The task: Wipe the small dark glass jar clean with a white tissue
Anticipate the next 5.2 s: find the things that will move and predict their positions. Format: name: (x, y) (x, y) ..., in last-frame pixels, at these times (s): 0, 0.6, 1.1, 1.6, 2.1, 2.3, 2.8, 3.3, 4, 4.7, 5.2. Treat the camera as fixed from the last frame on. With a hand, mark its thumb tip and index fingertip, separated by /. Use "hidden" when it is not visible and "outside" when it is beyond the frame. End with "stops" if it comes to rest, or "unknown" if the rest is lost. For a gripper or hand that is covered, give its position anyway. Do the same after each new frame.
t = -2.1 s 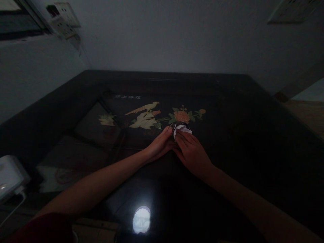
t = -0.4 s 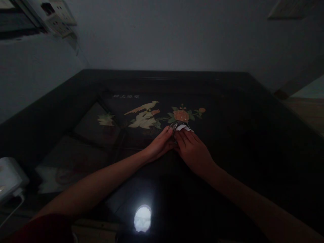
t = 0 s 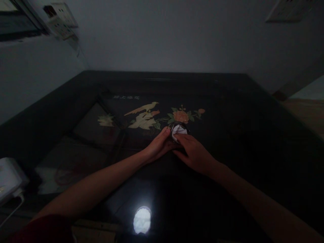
right hand: (175, 150)/(170, 137) (180, 146)/(178, 135) (174, 150)/(171, 136) (177, 146)/(174, 142) (178, 144)/(173, 133) (175, 148)/(171, 137) (178, 145)/(173, 138) (176, 147)/(170, 138) (177, 147)/(171, 139) (180, 144)/(177, 135) (176, 146)/(170, 137)

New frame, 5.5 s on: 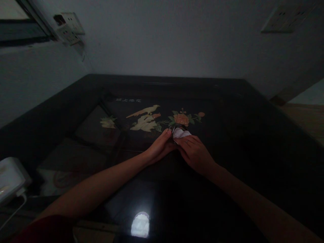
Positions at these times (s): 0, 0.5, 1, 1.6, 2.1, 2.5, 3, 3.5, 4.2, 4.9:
small dark glass jar: (176, 133) (174, 132) (175, 134) (174, 142) (177, 146) (175, 141) (183, 150) (187, 150) (192, 145) (189, 151)
white tissue: (181, 133) (183, 134) (194, 141) (193, 147) (195, 147) (189, 144) (187, 134) (188, 132) (183, 142) (181, 150)
left hand: (173, 131)/(177, 131) (173, 131)/(176, 129) (167, 128)/(174, 129) (161, 131)/(180, 139) (164, 138)/(181, 140) (166, 136)/(179, 137) (184, 162)/(189, 142) (182, 142)/(187, 136) (187, 150)/(186, 144) (184, 153)/(189, 140)
right hand: (179, 147)/(174, 141) (181, 144)/(176, 145) (201, 133)/(198, 132) (194, 141)/(192, 136) (194, 141)/(196, 138) (206, 135)/(208, 130) (197, 148)/(184, 144) (197, 149)/(186, 142) (193, 147)/(189, 141) (195, 146)/(183, 145)

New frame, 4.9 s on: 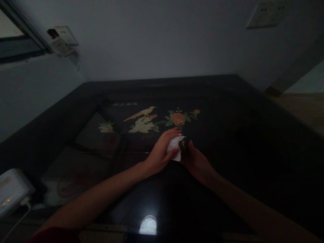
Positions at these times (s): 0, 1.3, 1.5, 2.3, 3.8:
small dark glass jar: (183, 146) (184, 148) (181, 154) (182, 151) (182, 157)
left hand: (178, 149)/(182, 136) (179, 148)/(182, 128) (181, 155)/(188, 137) (176, 143)/(184, 138) (181, 158)/(190, 148)
right hand: (188, 141)/(178, 142) (180, 153)/(179, 141) (176, 159)/(177, 143) (174, 162)/(178, 144) (173, 164)/(173, 149)

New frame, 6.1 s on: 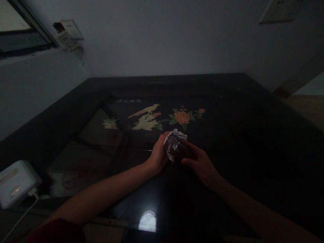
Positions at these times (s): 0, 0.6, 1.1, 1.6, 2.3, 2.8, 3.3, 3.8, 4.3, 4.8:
small dark glass jar: (176, 147) (186, 154) (185, 149) (178, 147) (187, 154) (180, 148) (180, 148) (187, 154) (180, 146) (181, 147)
white tissue: (175, 137) (184, 146) (177, 146) (181, 146) (186, 146) (176, 139) (176, 138) (185, 148) (176, 135) (176, 138)
left hand: (171, 131)/(181, 136) (184, 148)/(192, 142) (179, 136)/(188, 139) unknown
right hand: (178, 162)/(178, 141) (177, 161)/(179, 146) (178, 160)/(179, 143) (178, 161)/(179, 142) (177, 160)/(180, 147) (178, 161)/(179, 143) (177, 161)/(179, 143) (177, 161)/(180, 147) (179, 160)/(180, 143) (178, 161)/(179, 144)

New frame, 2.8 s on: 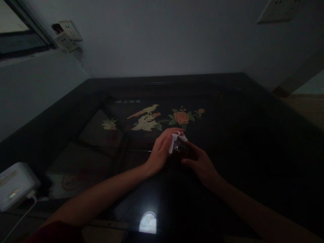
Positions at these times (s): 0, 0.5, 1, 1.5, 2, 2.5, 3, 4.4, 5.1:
small dark glass jar: (180, 148) (180, 148) (187, 154) (180, 146) (181, 147) (179, 147) (177, 146) (176, 147) (186, 154)
white tissue: (176, 139) (175, 138) (184, 148) (176, 135) (175, 138) (187, 149) (173, 136) (173, 137) (181, 149)
left hand: (172, 133)/(183, 136) (172, 135)/(181, 135) (189, 153)/(195, 145) (173, 130)/(184, 134) (174, 133)/(183, 136) (187, 150)/(193, 147) (169, 131)/(181, 134) (171, 130)/(182, 136) (180, 145)/(190, 142)

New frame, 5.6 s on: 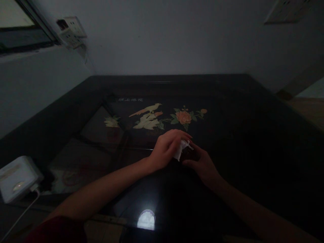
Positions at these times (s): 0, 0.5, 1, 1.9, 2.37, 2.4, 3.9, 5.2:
small dark glass jar: (187, 153) (180, 146) (180, 146) (180, 147) (188, 155) (190, 155) hidden hidden
white tissue: (182, 147) (186, 149) (190, 150) (176, 136) (187, 147) (189, 147) stops

